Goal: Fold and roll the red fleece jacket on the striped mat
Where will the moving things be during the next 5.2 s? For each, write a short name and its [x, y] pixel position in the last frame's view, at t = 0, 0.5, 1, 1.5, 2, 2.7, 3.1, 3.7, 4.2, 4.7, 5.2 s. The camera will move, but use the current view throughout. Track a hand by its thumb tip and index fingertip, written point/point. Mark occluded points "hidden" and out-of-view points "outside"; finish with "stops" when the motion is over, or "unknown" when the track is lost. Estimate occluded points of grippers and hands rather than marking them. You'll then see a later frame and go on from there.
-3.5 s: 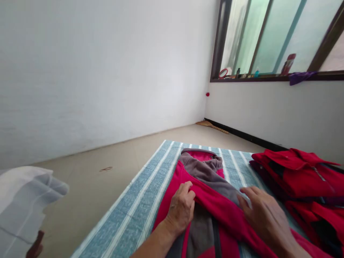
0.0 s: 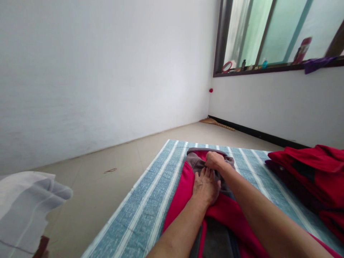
red and grey fleece jacket: [211, 208] [211, 210] [210, 208] [212, 209] [212, 214] [212, 218] [213, 221] [215, 226] [211, 229] [218, 254] outside
left hand: [219, 182]/[215, 168] [220, 181]/[215, 169] [220, 180]/[213, 168] [220, 179]/[213, 167] [220, 173]/[213, 165] [219, 172]/[214, 164] unknown
right hand: [204, 163]/[207, 162] [203, 162]/[207, 162] [205, 159]/[207, 161] [220, 168]/[217, 170] [306, 241]/[302, 231] unknown

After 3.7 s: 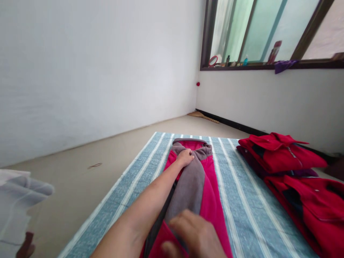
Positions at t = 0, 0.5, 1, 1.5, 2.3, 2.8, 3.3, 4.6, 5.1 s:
red and grey fleece jacket: [191, 195] [190, 199] [191, 211] [191, 233] [192, 250] outside outside outside outside
left hand: [195, 155]/[193, 154] [193, 154]/[194, 154] [202, 219]/[199, 195] outside/[193, 238] outside/[190, 242] outside/[193, 254] outside/[185, 256] outside outside
right hand: [169, 234]/[171, 221] [185, 201]/[194, 180] [188, 200]/[195, 180] [184, 204]/[192, 180] outside/[190, 246] outside/[190, 246] outside unknown

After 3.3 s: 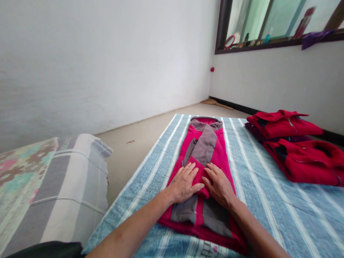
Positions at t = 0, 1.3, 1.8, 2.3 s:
left hand: [203, 186]/[199, 170] [196, 202]/[198, 181] [193, 198]/[198, 179] [192, 197]/[197, 179]
right hand: [204, 179]/[203, 171] [214, 216]/[211, 219] unknown

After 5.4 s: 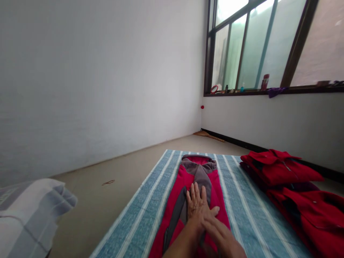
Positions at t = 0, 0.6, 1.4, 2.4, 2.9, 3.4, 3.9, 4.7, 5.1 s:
red and grey fleece jacket: [196, 211] [196, 211] [196, 209] [198, 203] [200, 203] [198, 203] [199, 199] stops
left hand: [217, 206]/[204, 187] [215, 203]/[204, 186] [212, 207]/[202, 189] [209, 211]/[204, 193] [211, 207]/[209, 197] [207, 210]/[208, 193] [214, 212]/[203, 194] stops

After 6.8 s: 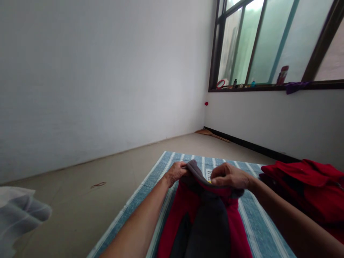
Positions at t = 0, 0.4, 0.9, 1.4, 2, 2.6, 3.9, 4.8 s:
left hand: [192, 174]/[193, 171] [187, 167]/[189, 166] [188, 159]/[187, 161] [194, 170]/[192, 167] [192, 168]/[190, 166] [193, 170]/[190, 169] [189, 169]/[183, 161] [200, 186]/[202, 180]
right hand: [212, 182]/[214, 185] [202, 174]/[199, 173] [201, 168]/[202, 168] [201, 171]/[202, 171] [205, 172]/[205, 173] [215, 172]/[214, 169] [226, 167]/[222, 164] [206, 188]/[205, 184]

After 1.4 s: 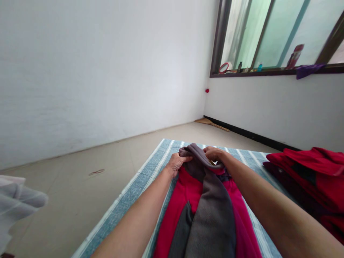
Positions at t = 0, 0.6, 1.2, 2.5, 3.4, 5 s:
left hand: [194, 158]/[191, 154] [192, 156]/[189, 154] [192, 158]/[189, 157] [188, 157]/[181, 149] [200, 174]/[202, 168] [190, 156]/[189, 155]
right hand: [201, 159]/[202, 159] [205, 160]/[205, 161] [217, 160]/[216, 157] [228, 155]/[223, 152] [207, 176]/[206, 172] [187, 155]/[186, 156]

